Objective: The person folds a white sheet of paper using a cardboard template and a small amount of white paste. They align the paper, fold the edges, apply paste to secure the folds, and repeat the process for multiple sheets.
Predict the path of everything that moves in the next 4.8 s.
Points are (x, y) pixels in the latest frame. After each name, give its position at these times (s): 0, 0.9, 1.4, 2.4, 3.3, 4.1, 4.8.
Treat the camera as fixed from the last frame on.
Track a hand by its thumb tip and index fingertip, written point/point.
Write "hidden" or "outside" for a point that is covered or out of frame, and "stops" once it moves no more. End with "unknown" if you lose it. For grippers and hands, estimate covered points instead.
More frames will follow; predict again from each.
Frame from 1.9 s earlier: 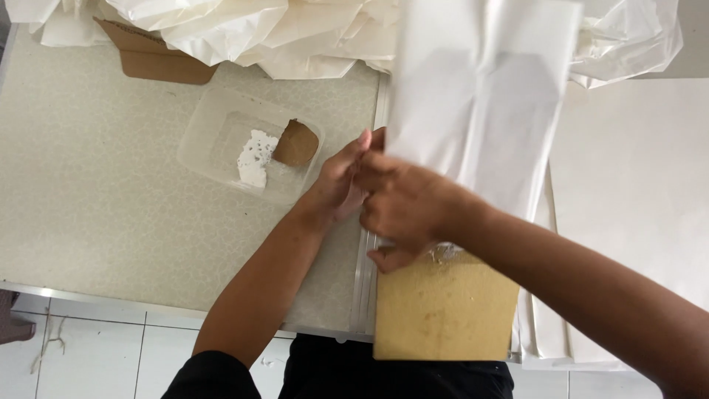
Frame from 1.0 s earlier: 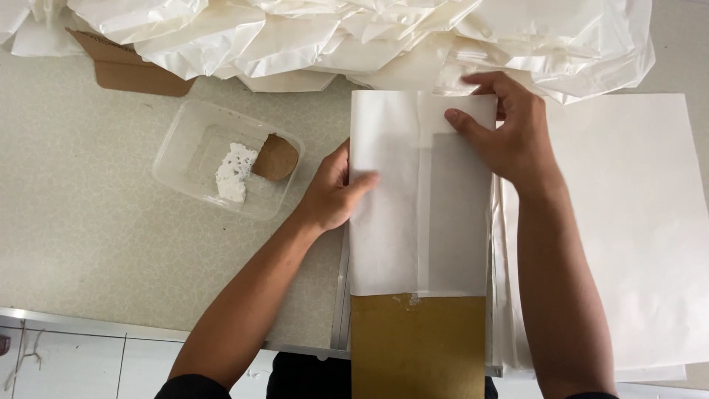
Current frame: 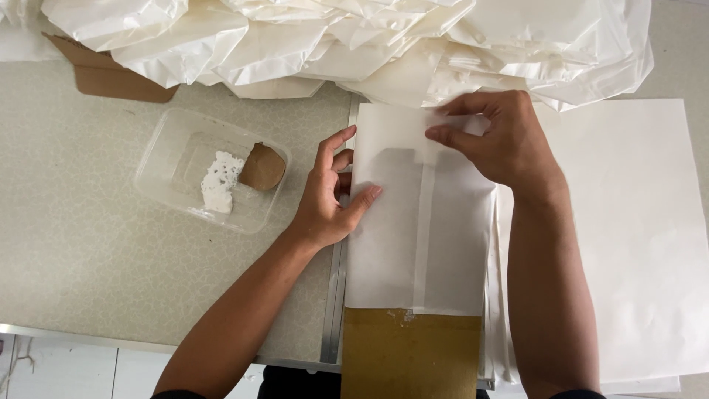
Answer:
white paper sleeve: (421, 207) (415, 214) (415, 218) (413, 219) (419, 217) (420, 213) (418, 221)
left hand: (380, 190)/(355, 131) (380, 188)/(352, 132) (375, 182)/(347, 148) (434, 236)/(441, 211) (407, 215)/(387, 181) (419, 218)/(403, 184) (380, 175)/(382, 171)
right hand: (428, 134)/(432, 108) (436, 172)/(443, 136) (428, 175)/(426, 148) (420, 147)/(417, 139) (427, 159)/(426, 143) (428, 171)/(425, 150) (415, 196)/(423, 144)

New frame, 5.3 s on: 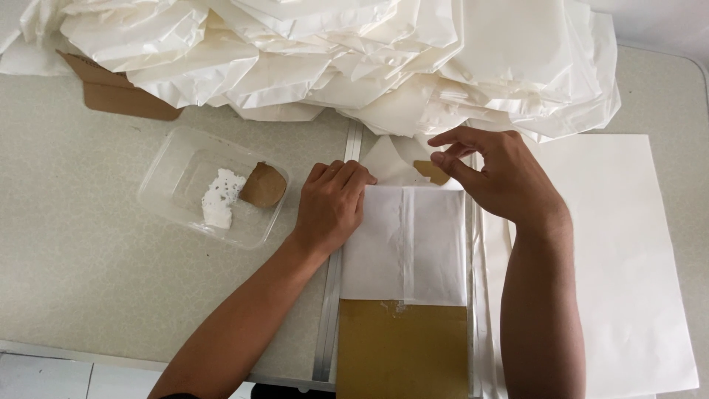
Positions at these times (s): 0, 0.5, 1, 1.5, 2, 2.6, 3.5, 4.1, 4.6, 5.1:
white paper sleeve: (404, 224) (405, 227) (407, 228) (407, 228) (405, 229) (405, 227) (405, 227) (406, 230) (404, 238) (403, 239)
left hand: (359, 181)/(370, 186) (364, 196)/(374, 201) (385, 200)/(379, 200) (383, 199)/(383, 191) (384, 199)/(382, 193) (384, 198)/(381, 189) (391, 221)/(385, 192) (400, 245)/(395, 181) (402, 234)/(396, 195) (401, 242)/(414, 182)
right hand: (436, 159)/(430, 145) (443, 178)/(441, 153) (428, 194)/(427, 167) (403, 228)/(410, 198) (408, 236)/(412, 193) (411, 239)/(408, 190) (448, 177)/(444, 155) (425, 193)/(432, 147) (419, 196)/(419, 143) (418, 198)/(420, 152)

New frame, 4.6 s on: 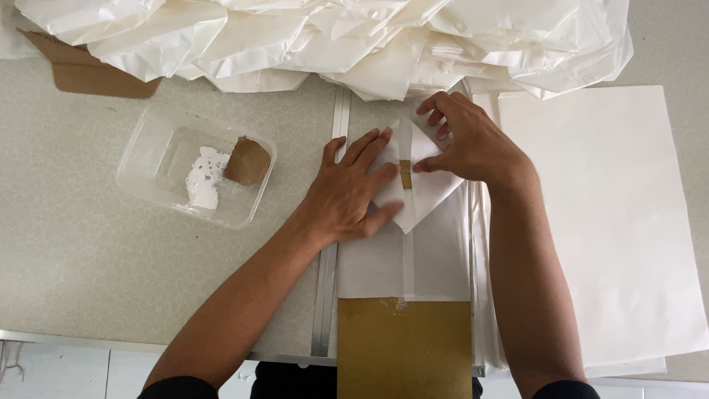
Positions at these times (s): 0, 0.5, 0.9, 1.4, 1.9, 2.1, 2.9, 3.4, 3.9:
white paper sleeve: (404, 216) (404, 217) (403, 219) (409, 215) (408, 213) (405, 214) (415, 225) stops
small brown cardboard paste spreader: (247, 162) (247, 162) (247, 162) (247, 162) (223, 166) (200, 173) (376, 163) (440, 205) (430, 218)
left hand: (402, 212)/(395, 171) (402, 221)/(413, 156) (400, 220)/(410, 162) (411, 208)/(421, 169) (411, 200)/(425, 177) (412, 188)/(417, 172) (398, 190)/(399, 186) (400, 195)/(419, 171) (402, 198)/(422, 169)
right hand: (419, 172)/(417, 113) (418, 174)/(419, 124) (419, 172)/(411, 122) (275, 179)/(262, 162) (222, 163)/(232, 161) (210, 160)/(218, 162) (390, 153)/(387, 148) (443, 207)/(431, 215) (436, 229)/(423, 235)

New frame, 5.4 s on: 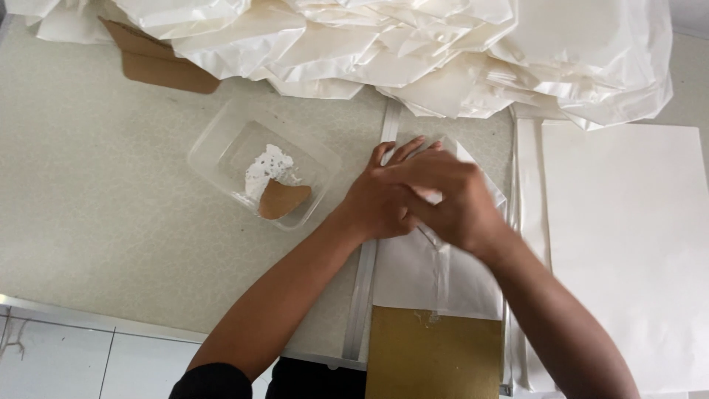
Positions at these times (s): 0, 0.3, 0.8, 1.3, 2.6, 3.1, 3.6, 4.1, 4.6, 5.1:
white paper sleeve: (441, 235) (435, 227) (427, 236) stops
left hand: (432, 209)/(446, 176) (422, 203)/(450, 166) (409, 178)/(406, 155) (414, 162)/(415, 149) (410, 173)/(413, 178) (413, 173)/(415, 183) (400, 200)/(421, 193) (402, 200)/(422, 182) (397, 200)/(412, 195) (410, 235)/(404, 211)
right hand: (390, 196)/(383, 182) (476, 170)/(478, 141) (453, 192)/(457, 162) (450, 194)/(449, 163) (460, 178)/(455, 175) (471, 192)/(449, 194) (452, 240)/(452, 197) (459, 229)/(450, 191) (463, 236)/(452, 192) (458, 237)/(449, 190)

